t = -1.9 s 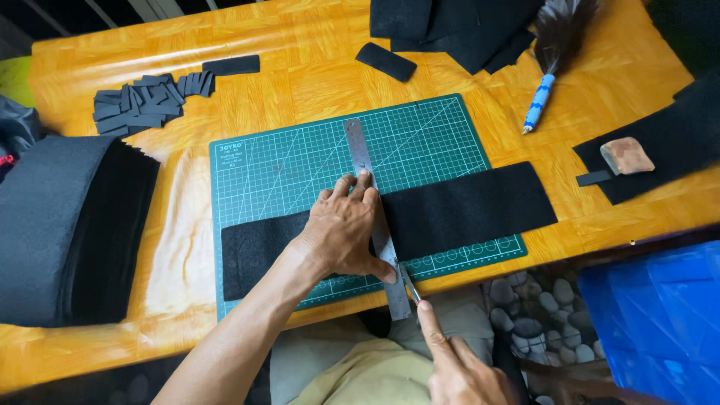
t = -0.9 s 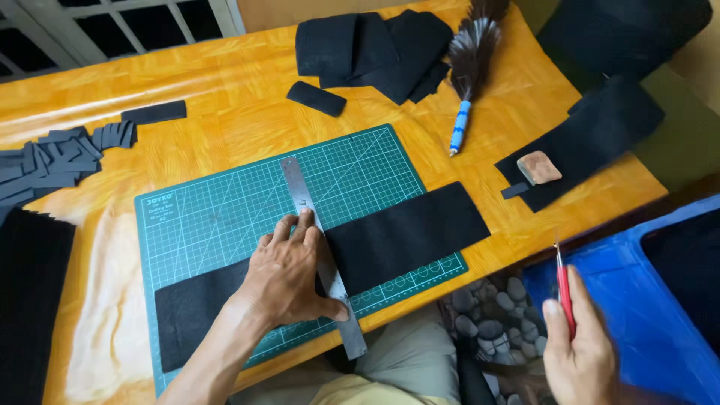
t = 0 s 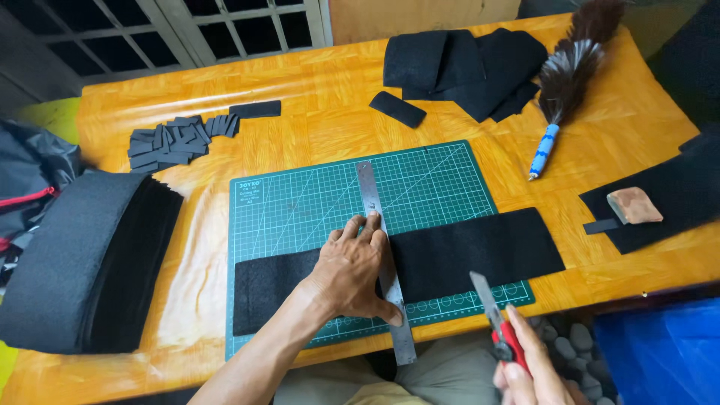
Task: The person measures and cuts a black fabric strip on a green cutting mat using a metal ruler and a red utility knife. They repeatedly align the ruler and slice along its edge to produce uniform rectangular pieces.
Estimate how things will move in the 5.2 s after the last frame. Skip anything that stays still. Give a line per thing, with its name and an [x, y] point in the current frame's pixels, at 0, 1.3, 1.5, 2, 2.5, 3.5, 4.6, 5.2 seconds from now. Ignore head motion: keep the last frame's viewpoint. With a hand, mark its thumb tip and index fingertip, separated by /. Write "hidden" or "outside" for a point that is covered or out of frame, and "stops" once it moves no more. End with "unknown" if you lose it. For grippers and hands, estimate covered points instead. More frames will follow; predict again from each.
red utility knife: hidden [405, 280] [403, 281] [396, 276] [398, 291] [415, 339] [400, 279] [394, 281]

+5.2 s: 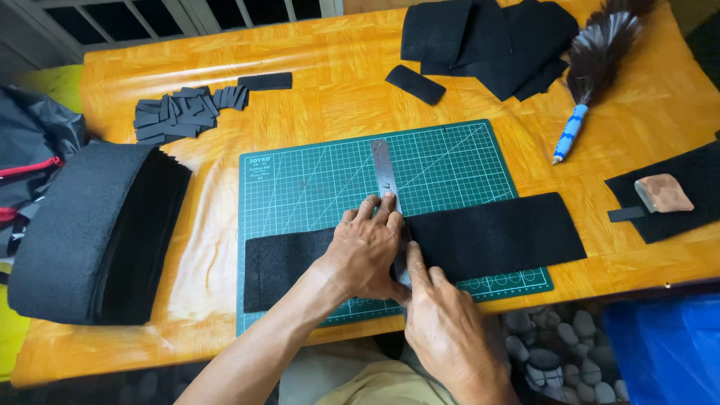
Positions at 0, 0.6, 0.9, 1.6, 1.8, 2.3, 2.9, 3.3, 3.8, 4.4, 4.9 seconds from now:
red utility knife: [412, 262] [418, 282] [422, 293] [430, 324] [432, 328] [452, 250] [446, 253] [448, 250] [448, 250] [432, 263] [422, 264]
right hand: [412, 297]/[412, 241] [428, 326]/[418, 265] [428, 342]/[420, 279] [436, 383]/[426, 307] [442, 385]/[430, 315] [418, 279]/[456, 236] [411, 280]/[455, 232] [412, 280]/[456, 232] [413, 281]/[456, 228] [426, 268]/[425, 222] [415, 270]/[416, 228]

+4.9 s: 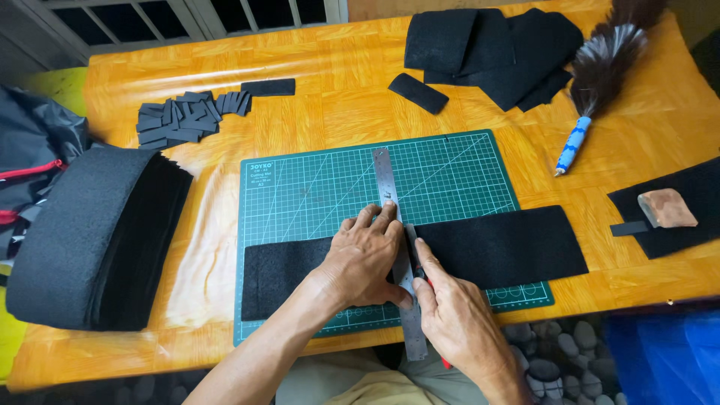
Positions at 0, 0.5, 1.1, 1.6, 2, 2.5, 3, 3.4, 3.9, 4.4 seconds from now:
red utility knife: [422, 276] [412, 275] [409, 276] [411, 285] [416, 296] [421, 313] [425, 329] [428, 337] [428, 286] [414, 277]
right hand: [415, 282]/[417, 239] [407, 286]/[411, 237] [410, 291]/[408, 238] [411, 310]/[410, 257] [414, 326]/[415, 270] [419, 354]/[420, 292] [421, 373]/[421, 307] [421, 386]/[425, 314] [419, 304]/[428, 250] [408, 288]/[414, 239]

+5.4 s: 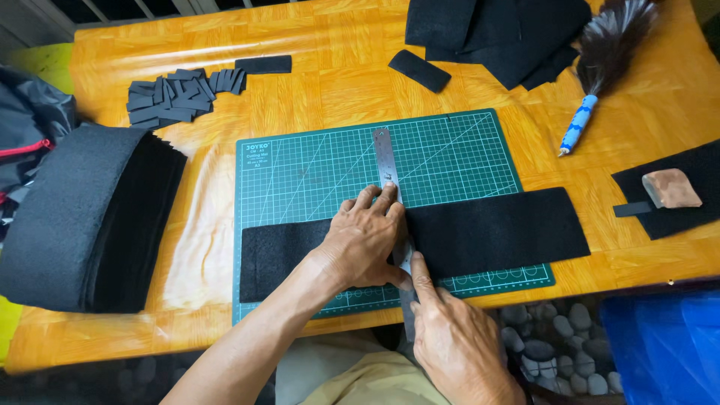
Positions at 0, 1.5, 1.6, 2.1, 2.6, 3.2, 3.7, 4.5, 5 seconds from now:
red utility knife: [416, 281] [434, 332] [447, 334] [418, 254] [412, 260] [417, 282] [424, 309] [444, 302] [419, 254]
right hand: [413, 309]/[415, 252] [431, 371]/[430, 304] [440, 363]/[439, 296] [411, 265]/[418, 217] [408, 274]/[410, 222] [414, 308]/[415, 251] [419, 345]/[421, 281] [434, 327]/[441, 260] [411, 265]/[417, 217]

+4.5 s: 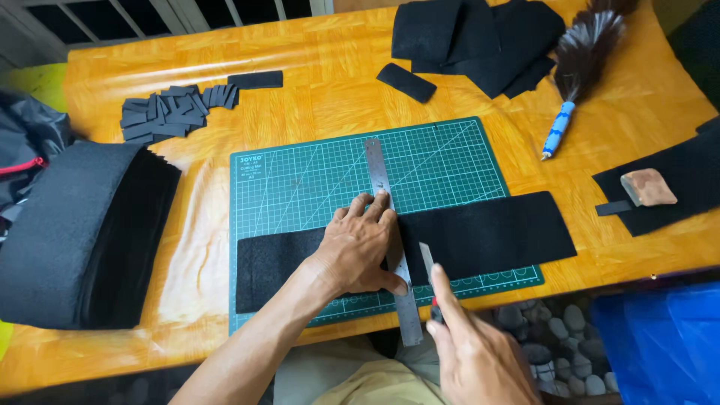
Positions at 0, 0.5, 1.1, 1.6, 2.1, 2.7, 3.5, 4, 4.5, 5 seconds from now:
red utility knife: [436, 304] [412, 259] [403, 264] [406, 269] [411, 285] [417, 307] [424, 335] [430, 287] [408, 263] [405, 266]
right hand: [428, 329]/[433, 263] [403, 270]/[408, 223] [401, 279]/[401, 230] [411, 298]/[404, 240] [411, 313]/[409, 257] [417, 340]/[413, 278] [422, 374]/[418, 304] [423, 312]/[426, 251] [402, 271]/[404, 222] [405, 280]/[403, 229]

